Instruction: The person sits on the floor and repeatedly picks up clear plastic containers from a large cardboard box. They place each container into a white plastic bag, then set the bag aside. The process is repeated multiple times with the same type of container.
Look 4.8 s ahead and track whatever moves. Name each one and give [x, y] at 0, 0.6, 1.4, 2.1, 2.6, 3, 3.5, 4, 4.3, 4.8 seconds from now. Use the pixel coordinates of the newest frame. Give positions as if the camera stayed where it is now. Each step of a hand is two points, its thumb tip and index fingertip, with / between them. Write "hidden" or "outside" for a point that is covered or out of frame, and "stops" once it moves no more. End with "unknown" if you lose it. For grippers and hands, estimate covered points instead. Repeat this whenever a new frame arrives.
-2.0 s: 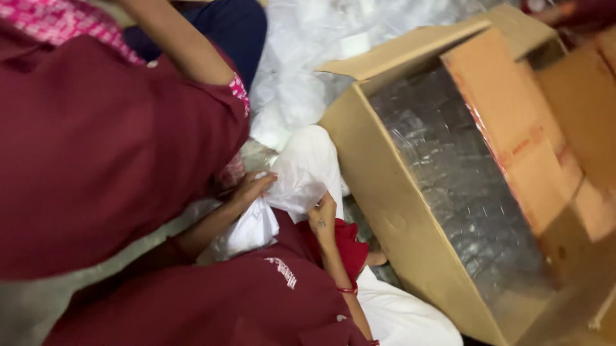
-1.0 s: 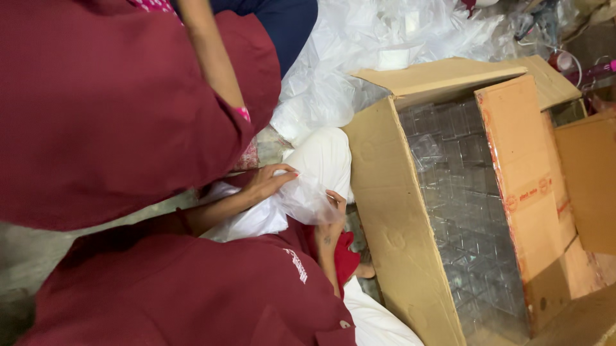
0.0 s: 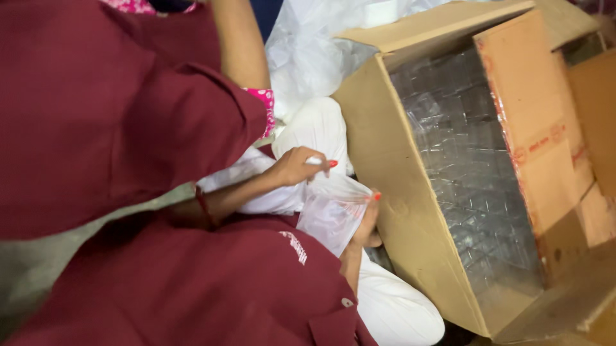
bunch of white plastic bags: [258, 187] [250, 183] [290, 79] [325, 216] [336, 224] [325, 225] [421, 230] [399, 217] [402, 219] [421, 229]
translucent plastic bag: [334, 213] [348, 215] hidden hidden hidden hidden hidden hidden hidden hidden
translucent plastic bag: hidden hidden hidden hidden hidden [402, 247] [500, 263] [449, 245] [450, 247] [489, 263]
clear plastic container: [329, 221] [344, 218] hidden hidden hidden hidden hidden hidden hidden hidden
left hand: [331, 166]/[323, 177] [323, 234]/[336, 202] [302, 21]/[285, 10] [350, 212]/[368, 201] [359, 208]/[362, 207] [363, 200]/[352, 206] [492, 242]/[489, 240] [432, 224]/[425, 213] [437, 221]/[423, 211] [508, 226]/[504, 224]
right hand: [371, 200]/[361, 197] [403, 210]/[384, 212] [387, 257]/[373, 255] [345, 215]/[344, 218] [358, 226]/[362, 223] [381, 243]/[370, 234] [497, 281]/[531, 280] [436, 258]/[450, 241] [446, 256]/[451, 242] [504, 279]/[524, 265]

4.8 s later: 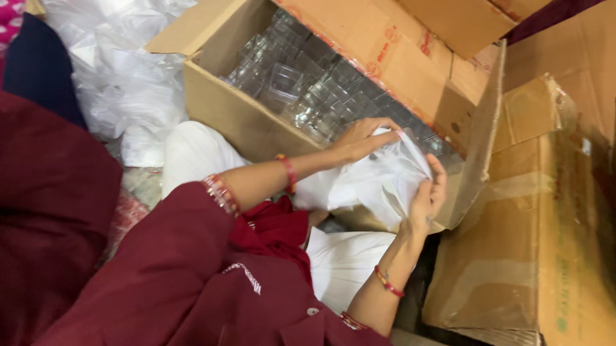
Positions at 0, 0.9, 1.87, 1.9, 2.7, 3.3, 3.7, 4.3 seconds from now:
bunch of white plastic bags: [339, 185] [241, 233] [141, 119] [144, 121] [196, 201] [193, 204] [198, 205] [203, 209]
translucent plastic bag: [393, 178] [262, 238] [147, 81] [150, 82] [150, 105] stops
clear plastic container: [399, 183] [265, 249] [140, 88] [142, 88] hidden hidden hidden hidden
left hand: [393, 137]/[394, 136] [265, 187]/[273, 194] [102, 50]/[87, 36] [106, 55]/[90, 42] [211, 162]/[218, 156] [212, 167]/[219, 158] [216, 168]/[221, 161] [219, 172]/[224, 164]
right hand: [422, 180]/[428, 158] [305, 194]/[296, 190] [291, 220]/[284, 212] [289, 219]/[282, 211] outside outside outside outside

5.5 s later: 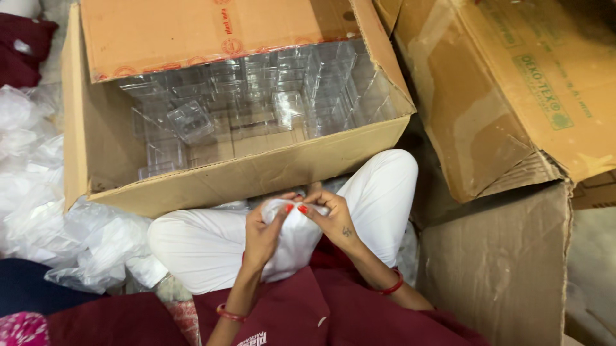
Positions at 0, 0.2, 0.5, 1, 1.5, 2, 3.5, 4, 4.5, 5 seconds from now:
bunch of white plastic bags: [291, 240] [289, 237] [299, 235] [276, 231] [314, 233] [336, 149] [268, 250] [275, 245] [283, 241] [289, 236]
translucent plastic bag: hidden hidden [305, 212] [278, 209] [336, 190] [365, 118] [274, 272] [184, 266] [110, 262] [110, 262]
left hand: [291, 208]/[291, 193] [289, 206]/[288, 202] [302, 202]/[297, 197] [244, 184]/[252, 186] [305, 173]/[313, 179] [352, 102]/[344, 105] [236, 216]/[259, 204] unknown
right hand: [303, 209]/[303, 207] [306, 211]/[309, 211] [320, 201]/[321, 204] [406, 155]/[395, 164] [386, 166]/[376, 170] [385, 108]/[381, 91] [312, 196]/[311, 193] [282, 235]/[276, 230] [267, 233]/[261, 219] [310, 204]/[316, 200]

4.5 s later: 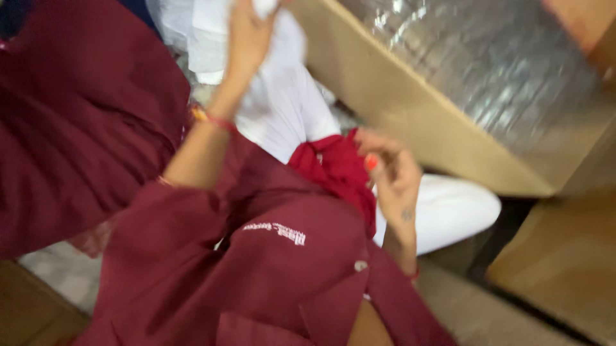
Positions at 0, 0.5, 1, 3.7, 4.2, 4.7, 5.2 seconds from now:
bunch of white plastic bags: [367, 173] [372, 174] [369, 191] [323, 173] [254, 70] outside [349, 178]
translucent plastic bag: hidden hidden [396, 183] [348, 201] hidden hidden hidden
right hand: [368, 156]/[370, 138] [409, 167]/[413, 169] [422, 189]/[416, 180] [411, 158]/[401, 149] [320, 195]/[309, 181] [320, 201]/[312, 181] [377, 174]/[392, 160]

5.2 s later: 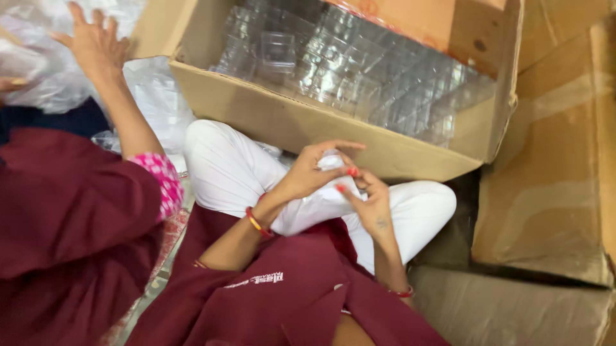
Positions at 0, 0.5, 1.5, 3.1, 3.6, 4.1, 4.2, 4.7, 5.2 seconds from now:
bunch of white plastic bags: [318, 200] [323, 203] [355, 154] [313, 146] [224, 97] [156, 85] [160, 92] [311, 199] [310, 196]
translucent plastic bag: hidden [343, 190] [410, 140] [370, 175] [240, 45] hidden hidden hidden hidden
clear plastic container: hidden hidden hidden [384, 143] [255, 43] hidden hidden hidden hidden
left hand: [343, 176]/[359, 149] [340, 174]/[341, 169] [381, 119]/[382, 110] [350, 143]/[352, 148] [167, 60]/[169, 59] [87, 57]/[83, 58] [92, 60]/[84, 51] [326, 166]/[331, 137] [323, 159]/[318, 157]
right hand: [342, 188]/[348, 173] [359, 182]/[363, 183] [448, 144]/[453, 125] [405, 157]/[394, 145] [396, 158]/[388, 157] [344, 183]/[341, 176] [344, 180]/[340, 172] [331, 178]/[333, 172] [339, 172]/[343, 170]

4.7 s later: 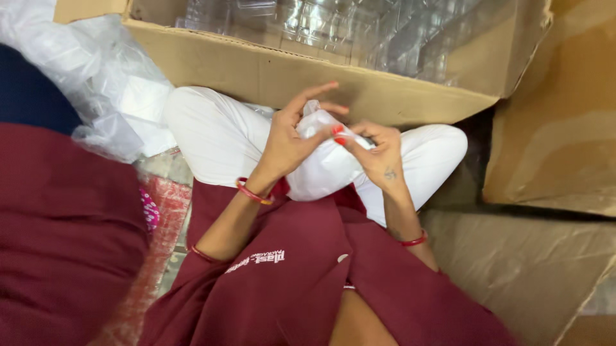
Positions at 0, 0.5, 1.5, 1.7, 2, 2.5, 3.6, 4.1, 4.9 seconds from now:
bunch of white plastic bags: [322, 163] [319, 159] [327, 169] [367, 103] [366, 109] [366, 107] [265, 163] [150, 126] outside
translucent plastic bag: hidden [340, 140] [364, 149] [424, 77] [430, 89] [453, 56] [313, 181] [154, 80] hidden
clear plastic container: hidden hidden hidden hidden hidden [455, 64] [316, 189] [163, 90] hidden
left hand: [335, 128]/[337, 94] [330, 119]/[323, 117] [337, 109]/[341, 117] [379, 48]/[391, 43] [420, 66]/[412, 69] [422, 31]/[415, 40] [292, 105]/[303, 114] [76, 47]/[98, 55] outside
right hand: [340, 137]/[340, 131] [348, 130]/[351, 127] [409, 125]/[398, 113] [459, 93]/[467, 52] [455, 79]/[457, 63] [446, 70]/[457, 50] [346, 126]/[327, 142] [368, 119]/[368, 103] [431, 60]/[433, 45]

